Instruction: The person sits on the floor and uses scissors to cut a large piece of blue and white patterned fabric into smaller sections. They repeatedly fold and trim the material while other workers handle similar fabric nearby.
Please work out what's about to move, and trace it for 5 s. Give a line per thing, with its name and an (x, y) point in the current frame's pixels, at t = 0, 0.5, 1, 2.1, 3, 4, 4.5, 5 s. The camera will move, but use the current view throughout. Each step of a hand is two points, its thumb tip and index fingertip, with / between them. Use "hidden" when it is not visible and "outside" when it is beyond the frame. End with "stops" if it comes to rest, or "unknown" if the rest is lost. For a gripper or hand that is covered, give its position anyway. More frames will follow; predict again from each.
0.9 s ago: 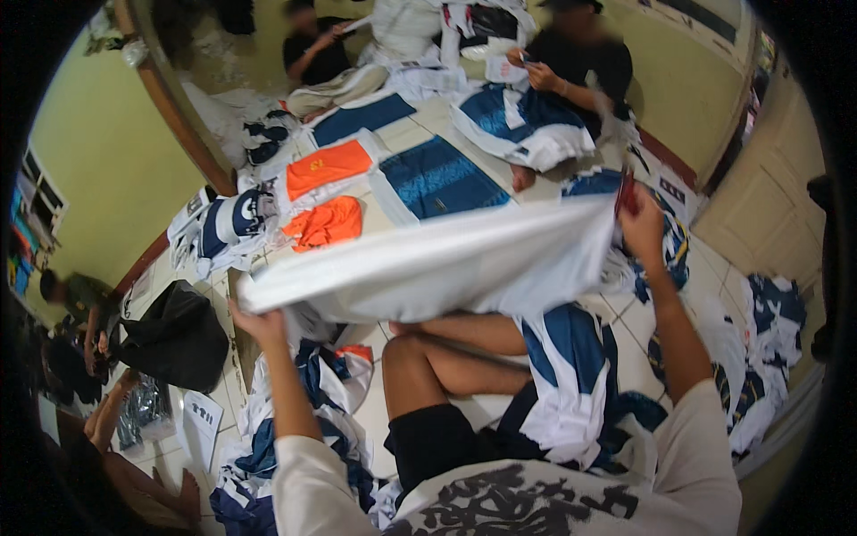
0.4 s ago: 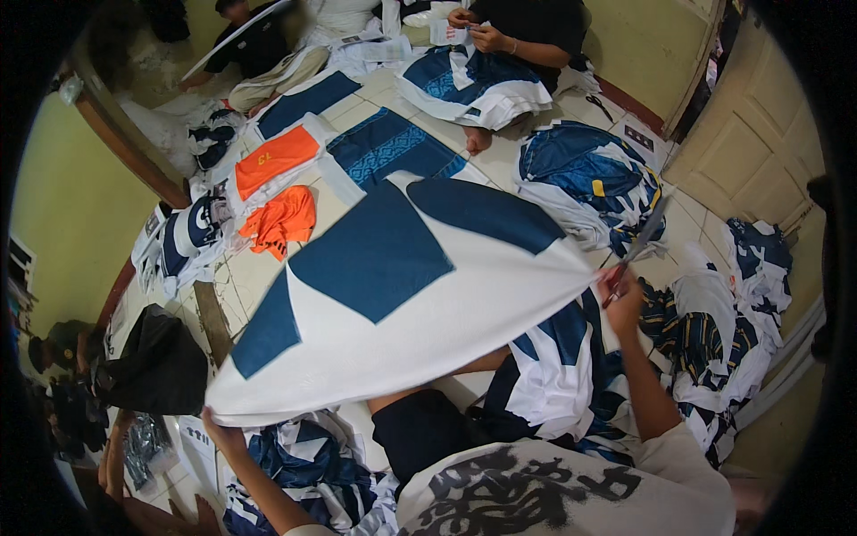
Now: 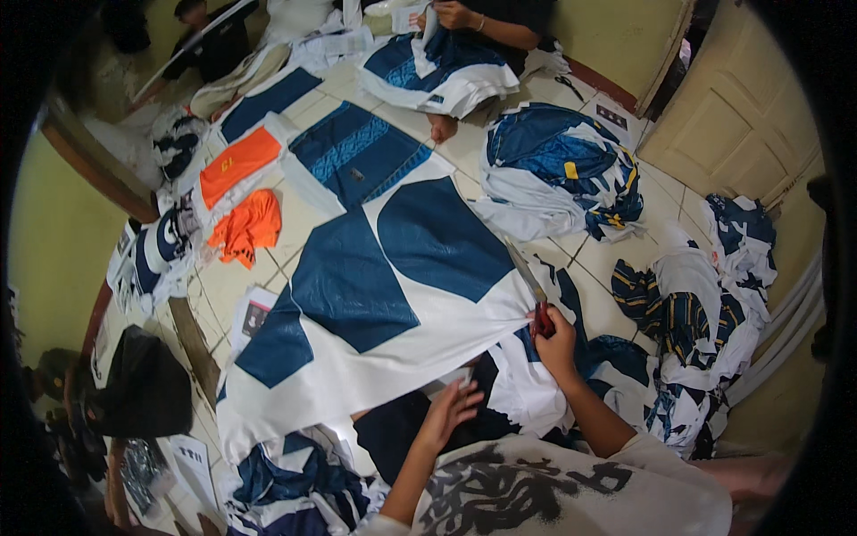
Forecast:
red-handled scissors: (536, 297) (539, 378) (495, 411) (459, 316) (449, 274) (469, 213) (430, 323) (473, 178)
large white fabric sheet with blue panels: (375, 308) (382, 312) (391, 318) (377, 341) (384, 345) (400, 340) (375, 377) (410, 300)
left hand: (444, 386)/(459, 381) (427, 343)/(442, 335) (429, 338)/(455, 325) (491, 377)/(504, 361) (524, 398)/(541, 382) (545, 438)/(557, 426) (544, 420)/(555, 407) (329, 370)/(344, 343)
right hand: (535, 329)/(539, 316) (533, 396)/(535, 395) (512, 424)/(507, 445) (463, 313)/(471, 340) (454, 275)/(461, 302) (467, 210)/(469, 236) (454, 354)/(453, 350) (504, 238)/(502, 227)

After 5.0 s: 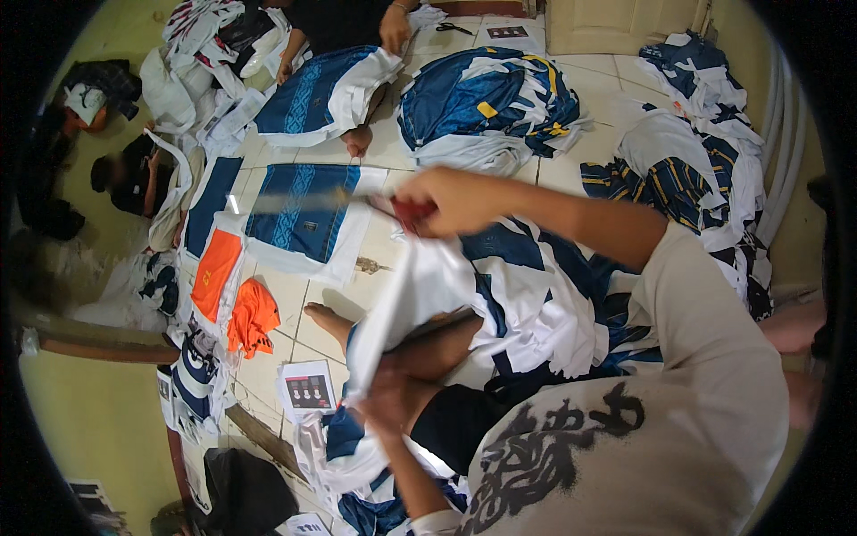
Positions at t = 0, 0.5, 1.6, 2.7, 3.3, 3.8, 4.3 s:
red-handled scissors: (362, 202) (498, 48) (516, 312) (481, 353) (646, 206) (628, 197) (630, 195)
large white fabric sheet with blue panels: (399, 315) (343, 304) (379, 348) stops
left hand: (359, 410)/(362, 381) (228, 509)/(228, 491) (415, 399)/(419, 392) outside (435, 276)/(436, 266) (454, 302)/(444, 305) (436, 377)/(426, 380)
right hand: (420, 236)/(414, 226) (488, 86)/(487, 63) (536, 351)/(545, 328) (523, 363)/(513, 340) (645, 238)/(654, 235) (628, 226)/(634, 222) (627, 227)/(633, 223)

